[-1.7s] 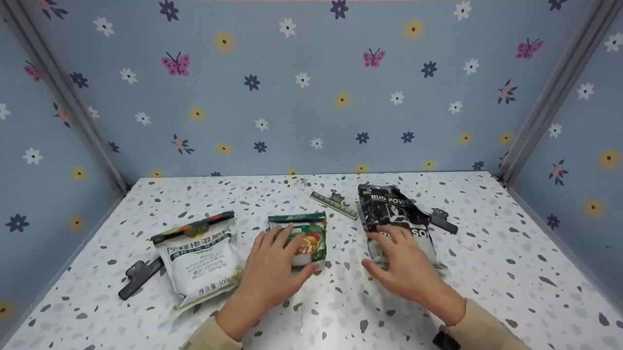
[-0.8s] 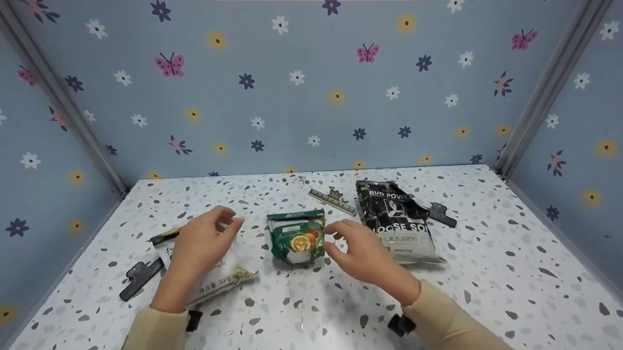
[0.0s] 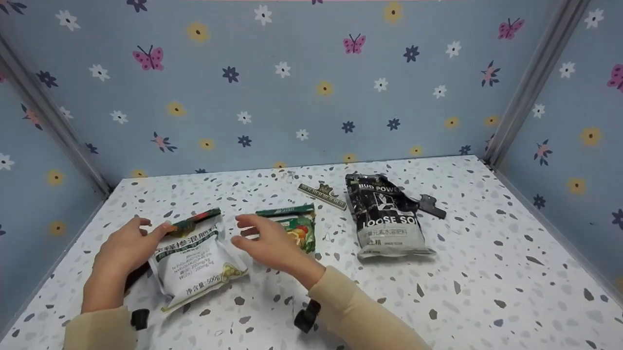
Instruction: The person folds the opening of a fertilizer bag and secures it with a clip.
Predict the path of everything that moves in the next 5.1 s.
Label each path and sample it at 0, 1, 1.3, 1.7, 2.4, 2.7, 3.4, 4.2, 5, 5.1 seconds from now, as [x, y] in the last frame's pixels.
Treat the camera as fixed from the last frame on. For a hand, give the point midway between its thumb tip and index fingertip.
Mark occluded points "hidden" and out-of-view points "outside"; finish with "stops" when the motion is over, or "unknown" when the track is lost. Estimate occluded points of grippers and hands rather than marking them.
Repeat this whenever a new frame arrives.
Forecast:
white fertilizer bag with green trim: [194, 261] [199, 257] [197, 257] [194, 258] [191, 257] [191, 256] [192, 252] stops
left hand: [153, 218] [142, 225] [149, 232] [145, 229] [139, 214] [143, 208] [140, 203] [137, 202] [133, 200] [141, 205]
right hand: [227, 222] [213, 234] [212, 237] [212, 234] [218, 223] [224, 218] [227, 216] stops

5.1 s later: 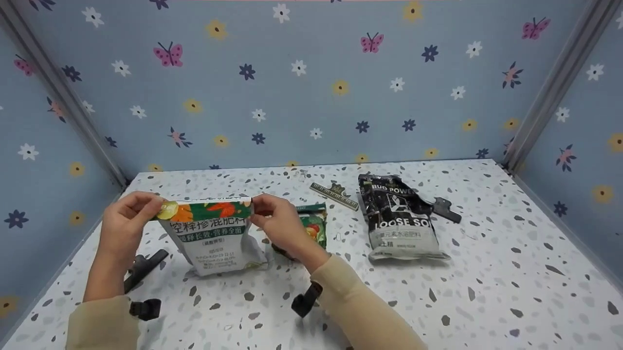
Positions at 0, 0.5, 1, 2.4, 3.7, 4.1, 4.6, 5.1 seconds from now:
left hand: [158, 198] [166, 199] [164, 199] [161, 205] [162, 205] [158, 202] [142, 208] [141, 247]
right hand: [241, 207] [246, 189] [202, 200] [212, 203] [234, 198] stops

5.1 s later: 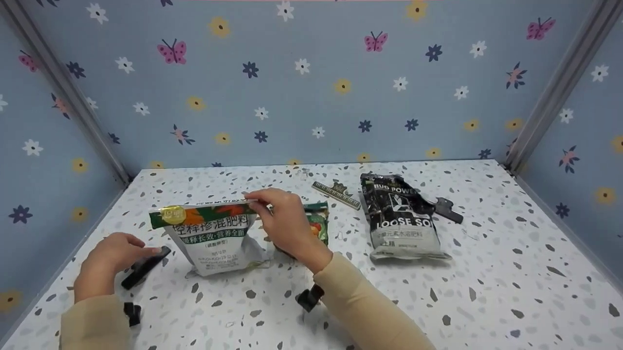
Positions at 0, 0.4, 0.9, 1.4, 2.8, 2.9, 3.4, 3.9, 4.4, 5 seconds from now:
black bag clip: [145, 267] [145, 268] [147, 257] [144, 216] [208, 186] [210, 190] [213, 198] stops
left hand: [144, 244] [137, 252] [140, 241] [138, 202] [203, 180] [205, 185] [210, 191] [212, 195] [217, 201] [211, 199]

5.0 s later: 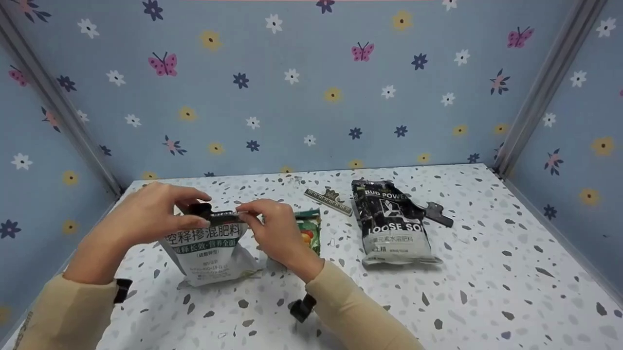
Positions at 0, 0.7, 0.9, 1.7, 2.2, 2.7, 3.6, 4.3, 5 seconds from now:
black bag clip: [202, 215] [203, 215] [202, 215] [204, 204] [210, 196] [209, 196] [217, 208] [213, 211] [213, 211]
left hand: [202, 209] [172, 219] [171, 217] [173, 214] [182, 221] [180, 224] [174, 228] [174, 231] [178, 224]
right hand: [231, 208] [232, 207] [232, 207] [232, 228] [235, 219] [230, 226] [221, 240] [220, 243] [221, 228]

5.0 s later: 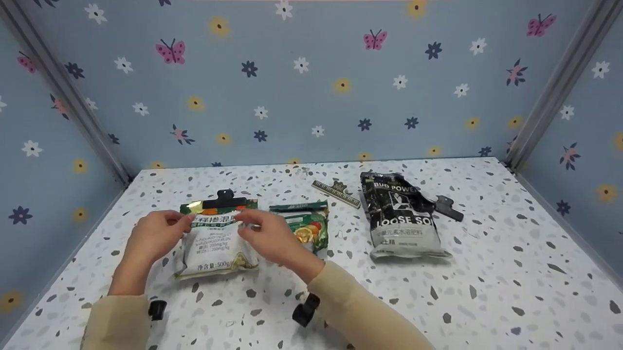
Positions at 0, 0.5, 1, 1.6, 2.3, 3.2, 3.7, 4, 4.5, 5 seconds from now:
left hand: [187, 213] [226, 196] [267, 188] [271, 193] [271, 199] [262, 195] [270, 188] [270, 185] stops
right hand: [230, 218] [271, 190] [311, 186] [317, 191] [315, 202] [320, 199] [320, 191] [320, 187] [325, 188] [328, 185]

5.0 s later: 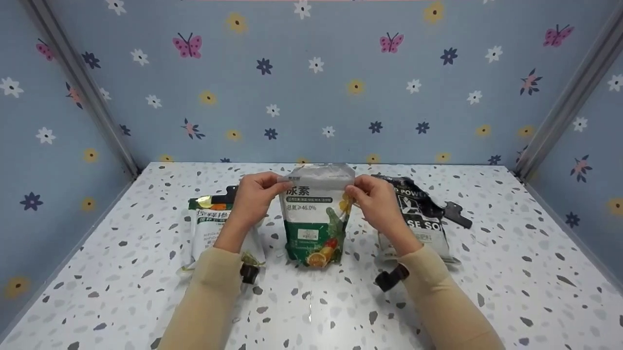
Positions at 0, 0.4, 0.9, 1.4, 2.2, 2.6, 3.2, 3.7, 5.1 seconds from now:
left hand: [285, 182] [289, 181] [289, 183] [289, 179] [294, 186] [295, 186] [301, 193] stops
right hand: [339, 186] [344, 183] [345, 184] [345, 186] [345, 179] [318, 185] [306, 195] [319, 196] [344, 198]

